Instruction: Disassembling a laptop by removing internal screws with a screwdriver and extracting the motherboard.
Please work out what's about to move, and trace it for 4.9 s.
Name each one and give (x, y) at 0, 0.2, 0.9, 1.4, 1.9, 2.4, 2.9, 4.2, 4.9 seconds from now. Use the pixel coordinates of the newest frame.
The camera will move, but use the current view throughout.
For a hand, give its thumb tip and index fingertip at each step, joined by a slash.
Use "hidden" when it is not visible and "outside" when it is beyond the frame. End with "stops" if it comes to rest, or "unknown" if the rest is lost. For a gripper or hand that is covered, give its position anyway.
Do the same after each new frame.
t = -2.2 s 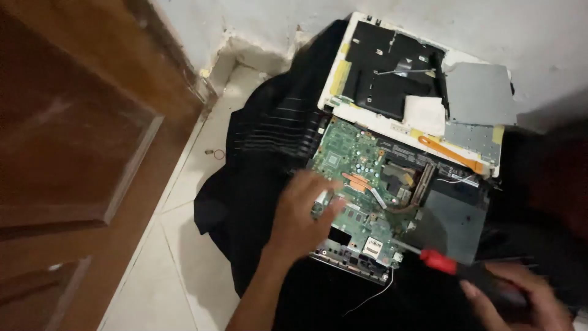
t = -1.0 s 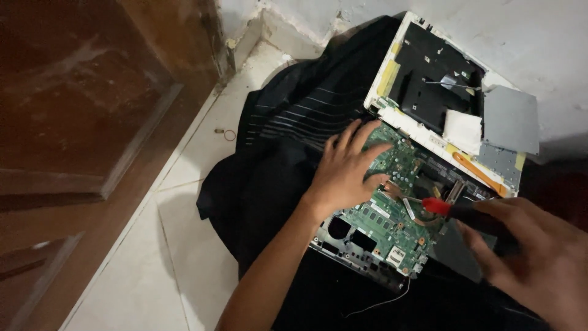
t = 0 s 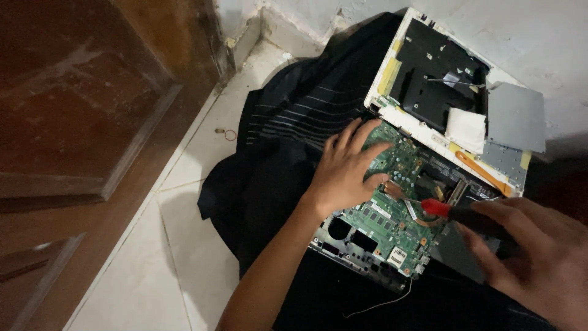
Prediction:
red and black screwdriver: (436, 208) (434, 206) (410, 204) (430, 202) (454, 202) hidden hidden (479, 206) (468, 205)
left hand: (384, 176)/(390, 147) (384, 175)/(389, 147) (390, 175)/(392, 147) (445, 216)/(448, 191) (434, 200)/(435, 154) (452, 200)/(460, 184) (442, 198)/(446, 184) (440, 199)/(440, 164) (441, 207)/(445, 171)
right hand: (465, 236)/(475, 207) (460, 232)/(472, 206) (425, 241)/(411, 217) (439, 213)/(457, 206) (493, 226)/(443, 178) (459, 207)/(443, 176) (437, 199)/(458, 176) (498, 212)/(472, 177) (466, 209)/(463, 175)

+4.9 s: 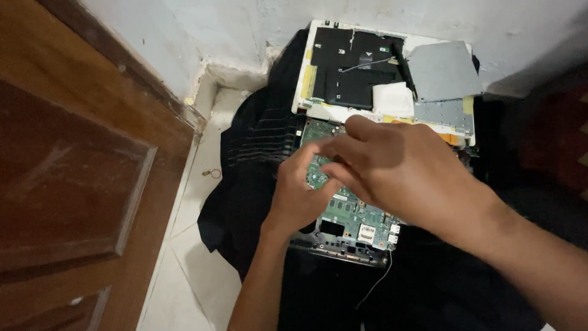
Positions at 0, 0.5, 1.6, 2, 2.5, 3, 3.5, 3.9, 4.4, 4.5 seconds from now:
red and black screwdriver: (337, 165) (336, 167) hidden hidden hidden hidden (428, 147) (553, 159) (530, 172) (536, 173)
left hand: (341, 174)/(338, 144) (335, 172)/(338, 149) (317, 167)/(323, 143) (333, 168)/(303, 122) (329, 168)/(303, 123) (330, 168)/(303, 123) (334, 168)/(306, 134) (370, 217)/(350, 173) (356, 191)/(355, 175) (357, 189)/(355, 176)
right hand: (328, 169)/(321, 143) (336, 177)/(327, 148) (365, 178)/(331, 181) (386, 186)/(331, 174) (350, 174)/(328, 176) (331, 174)/(341, 170) (458, 152)/(475, 136) (587, 172)/(575, 179) (559, 186)/(552, 191) (565, 189)/(556, 193)

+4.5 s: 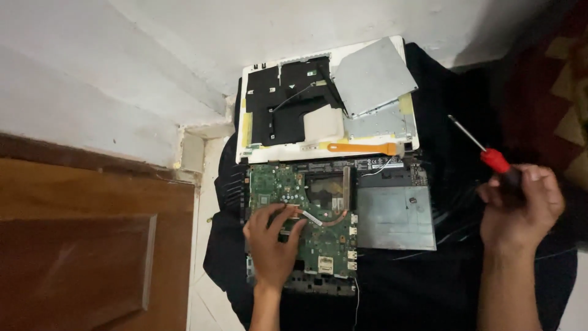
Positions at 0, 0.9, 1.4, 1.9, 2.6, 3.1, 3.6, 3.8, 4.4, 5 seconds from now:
red and black screwdriver: (495, 161) (502, 162) (496, 164) (492, 162) (495, 159) (486, 158) (477, 172) (484, 179) (467, 169) (438, 261)
left hand: (303, 221)/(297, 210) (359, 193)/(340, 179) (362, 194)/(348, 180) (419, 207)/(410, 196) (414, 201)/(411, 199) (416, 201)/(408, 196) (411, 205)/(409, 208) (412, 208)/(412, 207) (414, 211)/(412, 214) (317, 238)/(320, 225)
right hand: (530, 175)/(525, 179) (538, 173)/(524, 176) (532, 176)/(524, 179) (530, 172)/(521, 175) (530, 167)/(521, 173) (520, 168)/(515, 174) (520, 171)/(516, 179) (531, 174)/(522, 188) (508, 167)/(501, 181) (507, 251)/(510, 251)

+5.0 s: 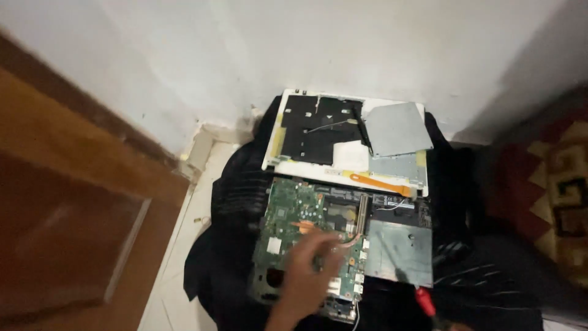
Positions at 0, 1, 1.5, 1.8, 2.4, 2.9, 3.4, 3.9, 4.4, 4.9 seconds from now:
red and black screwdriver: (425, 302) (406, 257) stops
green laptop motherboard: (314, 234) (314, 234) (314, 234) (314, 234) (314, 234) (319, 236) (323, 236) (327, 219) (323, 129) (322, 129)
left hand: (341, 252)/(343, 241) (234, 238)/(223, 234) (215, 252)/(213, 239) (226, 236)/(218, 233) (224, 246)/(212, 230) (216, 244)/(214, 229) (213, 243)/(215, 228) (215, 248)/(215, 230) (218, 244)/(218, 230) (223, 239)/(220, 228)
right hand: (481, 303)/(483, 304) (434, 285)/(450, 274) (507, 282)/(514, 285) (498, 276)/(502, 282) (420, 323)/(422, 320) (371, 293)/(373, 289) (366, 290)/(375, 296) (390, 268)/(387, 263) (364, 150)/(361, 152) (393, 140)/(427, 131)

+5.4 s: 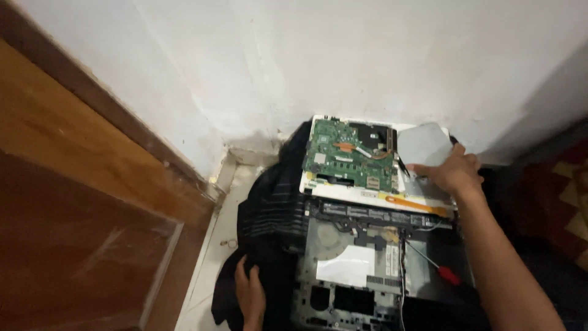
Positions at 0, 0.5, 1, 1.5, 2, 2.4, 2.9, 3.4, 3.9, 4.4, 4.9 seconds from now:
red and black screwdriver: (449, 276) (449, 276) (449, 276) (449, 276) (449, 276) (449, 276) (449, 276) (455, 280) (431, 276) (422, 261) (419, 291)
flat silver optical drive: (424, 148) (432, 147) (472, 165) (394, 274) (377, 250) (379, 249) (377, 250) (377, 250) (377, 250) (387, 260) (382, 274)
left hand: (254, 268)/(246, 256) (251, 277)/(241, 262) (244, 279)/(239, 261) (243, 282)/(237, 261) (242, 281)/(239, 262) (242, 282)/(238, 263) (239, 286)/(232, 266) (299, 281)/(290, 263) (369, 272)/(345, 238) (386, 295)/(361, 260) (384, 304)/(357, 263)
right hand: (408, 167)/(459, 149) (443, 148)/(471, 151) (500, 179)/(503, 182) (411, 246)/(408, 242) (392, 223)/(389, 221) (395, 224)/(402, 217) (472, 301)/(486, 283) (475, 309)/(479, 295) (440, 302)/(435, 282) (428, 285)/(423, 271) (425, 317)/(422, 299)

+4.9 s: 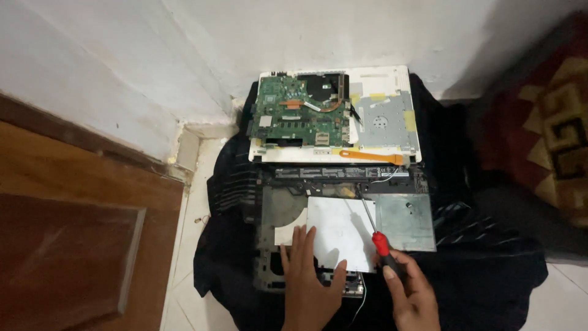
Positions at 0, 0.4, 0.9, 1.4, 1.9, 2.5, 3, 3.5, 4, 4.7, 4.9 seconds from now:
red and black screwdriver: (381, 245) (390, 237) (439, 229) (413, 210) (413, 220) (437, 230) (438, 224) (381, 194) (378, 194) (367, 188) (357, 191)
flat silver optical drive: (341, 234) (337, 237) (338, 236) (338, 237) (339, 238) (336, 231) (324, 224) stops
left hand: (343, 262)/(314, 226) (341, 266)/(311, 231) (373, 224)/(353, 196) (370, 224)/(353, 195) (377, 231)/(353, 196) (360, 278)/(364, 208) (356, 266)/(347, 196) (353, 215)/(343, 185) stops
right hand: (387, 268)/(385, 251) (397, 263)/(391, 247) (464, 251)/(473, 232) (444, 218)/(463, 208) (444, 227)/(461, 217) (477, 233)/(500, 226) (475, 229)/(504, 217) (410, 194)/(428, 185) (406, 189)/(422, 185) (388, 195)/(388, 168) (378, 209)/(358, 187)

